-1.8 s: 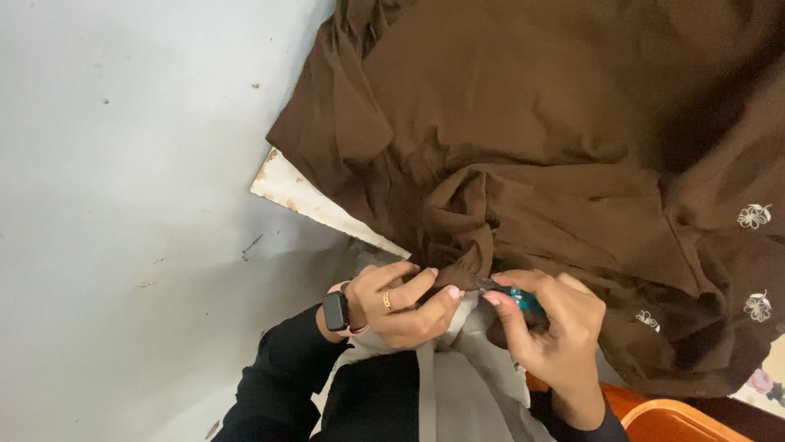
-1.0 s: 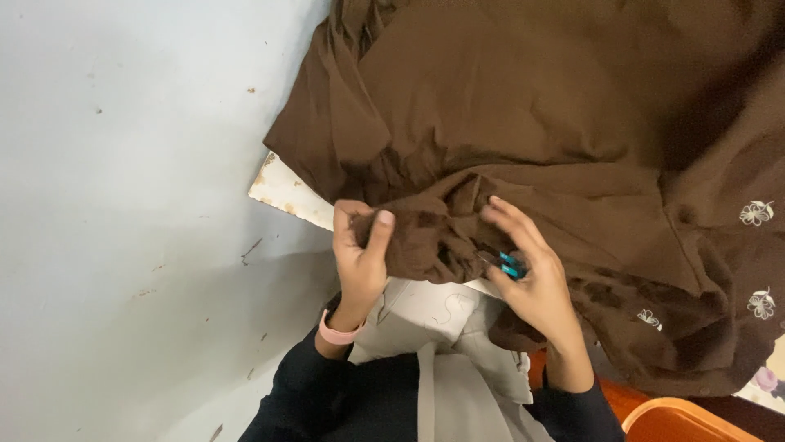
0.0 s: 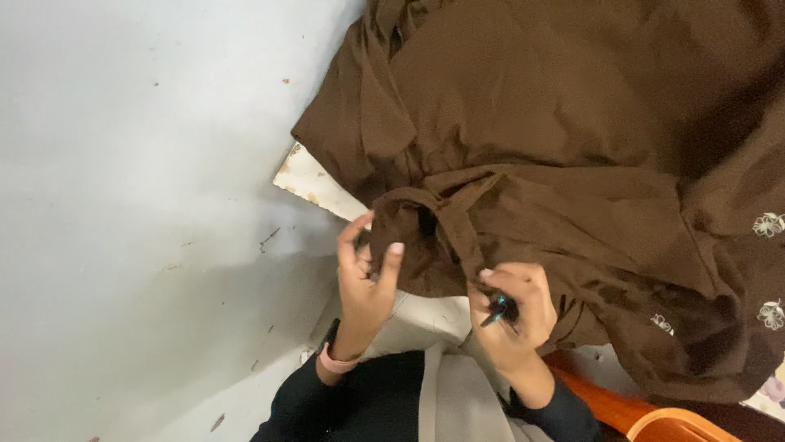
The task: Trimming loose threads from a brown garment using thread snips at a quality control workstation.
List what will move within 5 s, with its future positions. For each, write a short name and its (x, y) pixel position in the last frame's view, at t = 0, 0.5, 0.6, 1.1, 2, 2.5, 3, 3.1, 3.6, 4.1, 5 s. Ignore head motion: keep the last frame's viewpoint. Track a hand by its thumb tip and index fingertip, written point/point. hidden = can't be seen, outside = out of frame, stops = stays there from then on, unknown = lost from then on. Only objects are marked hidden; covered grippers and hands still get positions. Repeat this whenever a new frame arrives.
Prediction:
brown embroidered garment: (564, 160) (547, 157) (547, 157) (557, 154) (575, 152) (574, 154) (575, 153) (577, 156) (577, 153) (577, 152) (585, 158)
teal and black thread snips: (498, 309) (458, 324) (465, 325) (520, 317) (491, 305) (505, 307) (521, 317) (512, 317) (480, 316) (490, 317) (598, 305)
left hand: (393, 245)/(370, 213) (428, 270)/(409, 267) (449, 283)/(433, 280) (470, 285)/(471, 279) (451, 276)/(464, 277) (456, 280)/(448, 281) (470, 290)/(465, 291) (465, 291)/(464, 292) (463, 296)/(461, 284) (445, 287)/(467, 291) (425, 235)/(422, 206)
right hand: (484, 273)/(486, 273) (459, 291)/(449, 299) (455, 299)/(452, 308) (487, 303)/(485, 311) (494, 285)/(486, 276) (495, 278)/(480, 285) (489, 306)/(482, 311) (494, 304)/(484, 310) (489, 286)/(492, 289) (503, 295)/(468, 279) unknown

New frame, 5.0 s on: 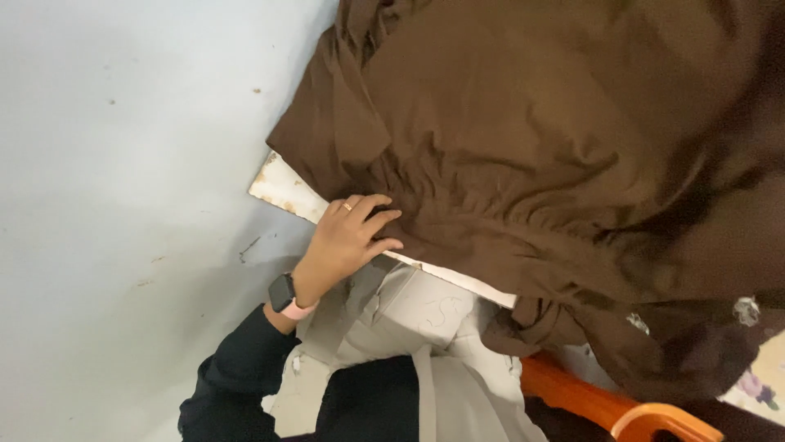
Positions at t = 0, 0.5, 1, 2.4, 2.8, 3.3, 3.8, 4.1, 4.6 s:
brown embroidered garment: (552, 160) (528, 161) (528, 163) (552, 157) (543, 131) (542, 131) (533, 128) stops
teal and black thread snips: (570, 305) (619, 297) (627, 305) (771, 172) (627, 220) (510, 251) (525, 237) (505, 238) (492, 267)
left hand: (400, 241)/(396, 213) (332, 232)/(333, 215) (359, 182)/(367, 186) (271, 108)/(280, 92) (423, 213)/(442, 198) (457, 191)/(471, 214) (457, 212)/(464, 233) (465, 220)/(446, 249) (460, 219)/(477, 236)

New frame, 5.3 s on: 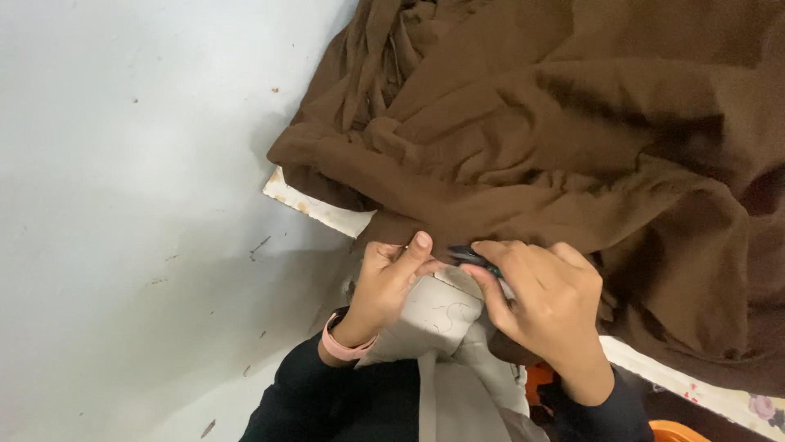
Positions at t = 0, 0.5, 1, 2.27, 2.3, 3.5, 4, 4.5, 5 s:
brown embroidered garment: (552, 153) (545, 152) (543, 154) (568, 155) stops
teal and black thread snips: (476, 258) (470, 259) (465, 258) (596, 276) (593, 276) (539, 266) (558, 331) (562, 286) (567, 282)
left hand: (425, 236)/(391, 277) (428, 234)/(393, 273) (434, 238)/(408, 281) (496, 238)/(514, 211) (495, 238)/(513, 210) (514, 264)/(515, 212) (509, 254)/(503, 204) (511, 261)/(508, 205) (506, 262)/(508, 208)
right hand: (470, 260)/(482, 253) (465, 264)/(482, 252) (463, 263)/(478, 248) (564, 278)/(607, 257) (562, 282)/(607, 260) (544, 267)/(551, 261) (553, 318)/(529, 314) (547, 282)/(560, 277) (549, 280)/(561, 273)

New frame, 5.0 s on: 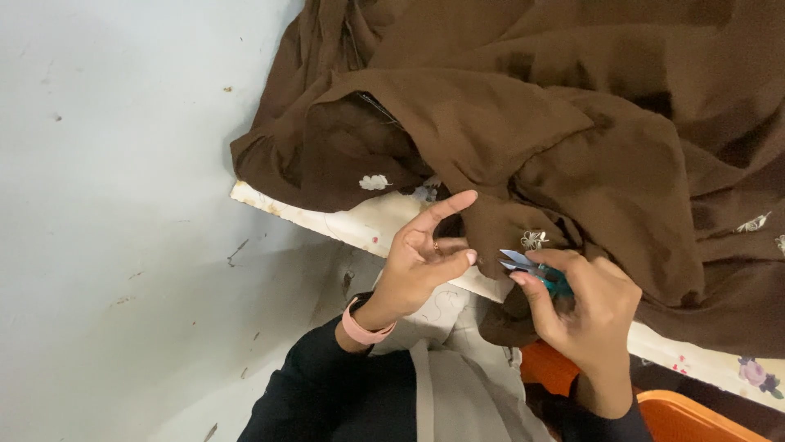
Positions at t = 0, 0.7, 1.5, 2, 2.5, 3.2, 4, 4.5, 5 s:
teal and black thread snips: (537, 270) (533, 286) (565, 275) (556, 301) (572, 287) (561, 287) (576, 353) (539, 271) (508, 300)
left hand: (474, 254)/(474, 196) (470, 249)/(466, 191) (504, 266)/(502, 259) (485, 247)/(489, 264) (497, 263)/(487, 247) (495, 246)/(507, 244) (471, 238)/(485, 229) (476, 247)/(492, 242) (479, 255)/(490, 260)
right hand: (519, 269)/(532, 261) (514, 283)/(532, 276) (522, 273)/(527, 267) (529, 291)/(556, 287) (531, 277)/(536, 282) (518, 264)/(548, 238) (542, 359)/(541, 371) (520, 265)/(539, 258) (558, 275)/(500, 254)

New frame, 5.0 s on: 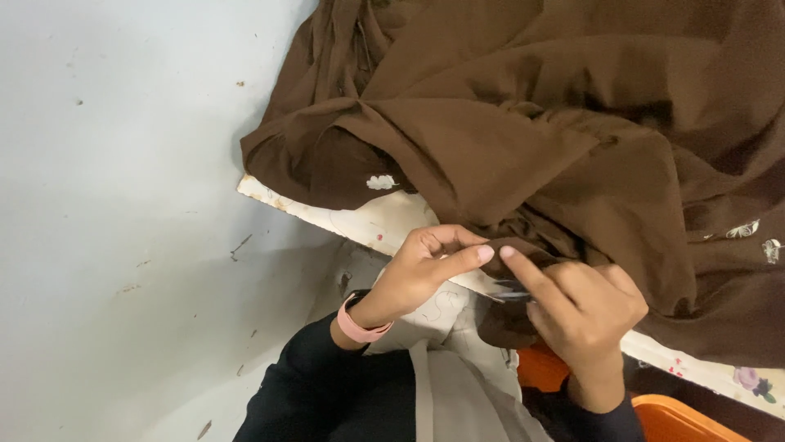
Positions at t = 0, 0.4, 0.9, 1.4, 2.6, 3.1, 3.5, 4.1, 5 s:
teal and black thread snips: (515, 293) (526, 321) (540, 266) (536, 266) (518, 271) (532, 265) (527, 266) (530, 268) (561, 288)
left hand: (488, 249)/(498, 255) (473, 229)/(477, 236) (481, 238)/(486, 243) (480, 238)/(486, 239) (479, 239)/(488, 243) (474, 234)/(482, 243) (476, 239)/(489, 238) (473, 240)/(486, 239) (486, 256)/(497, 238)
right hand: (565, 270)/(509, 249) (529, 312)/(505, 317) (526, 261)/(547, 253) (520, 262)/(539, 254) (497, 268)/(520, 259) (516, 260)/(532, 252) (511, 254)/(527, 252) (520, 255)/(528, 256) (537, 270)/(542, 246)

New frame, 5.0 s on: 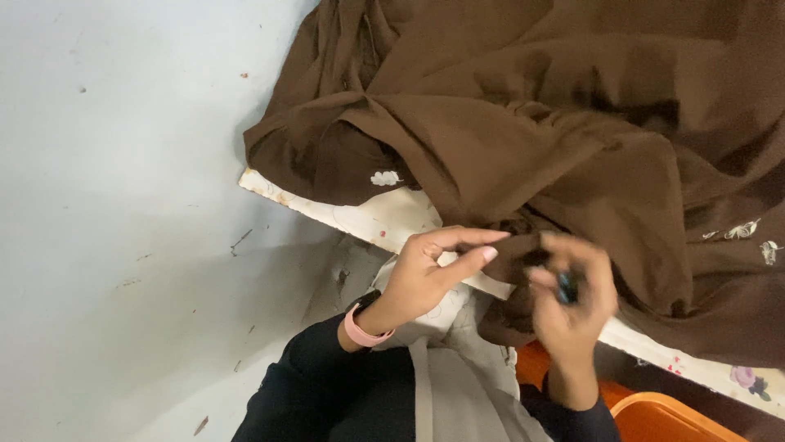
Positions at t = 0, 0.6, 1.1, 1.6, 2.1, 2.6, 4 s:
brown embroidered garment: (536, 141) (537, 136) (540, 139) (540, 136) (526, 144) (511, 147) (539, 143)
teal and black thread snips: (565, 286) (553, 256) (541, 265) (572, 272) (547, 350) (525, 349) (706, 182)
left hand: (492, 254)/(504, 236) (486, 242)/(494, 234) (495, 251)/(505, 236) (498, 266)/(507, 257) (377, 175)/(383, 174) (433, 228)/(439, 216) (465, 254)/(433, 232)
right hand: (541, 268)/(547, 245) (528, 251)/(551, 241) (526, 258)/(541, 252) (546, 263)/(579, 252) (538, 350)/(520, 317) (538, 339)/(503, 321) (684, 139)/(680, 167)

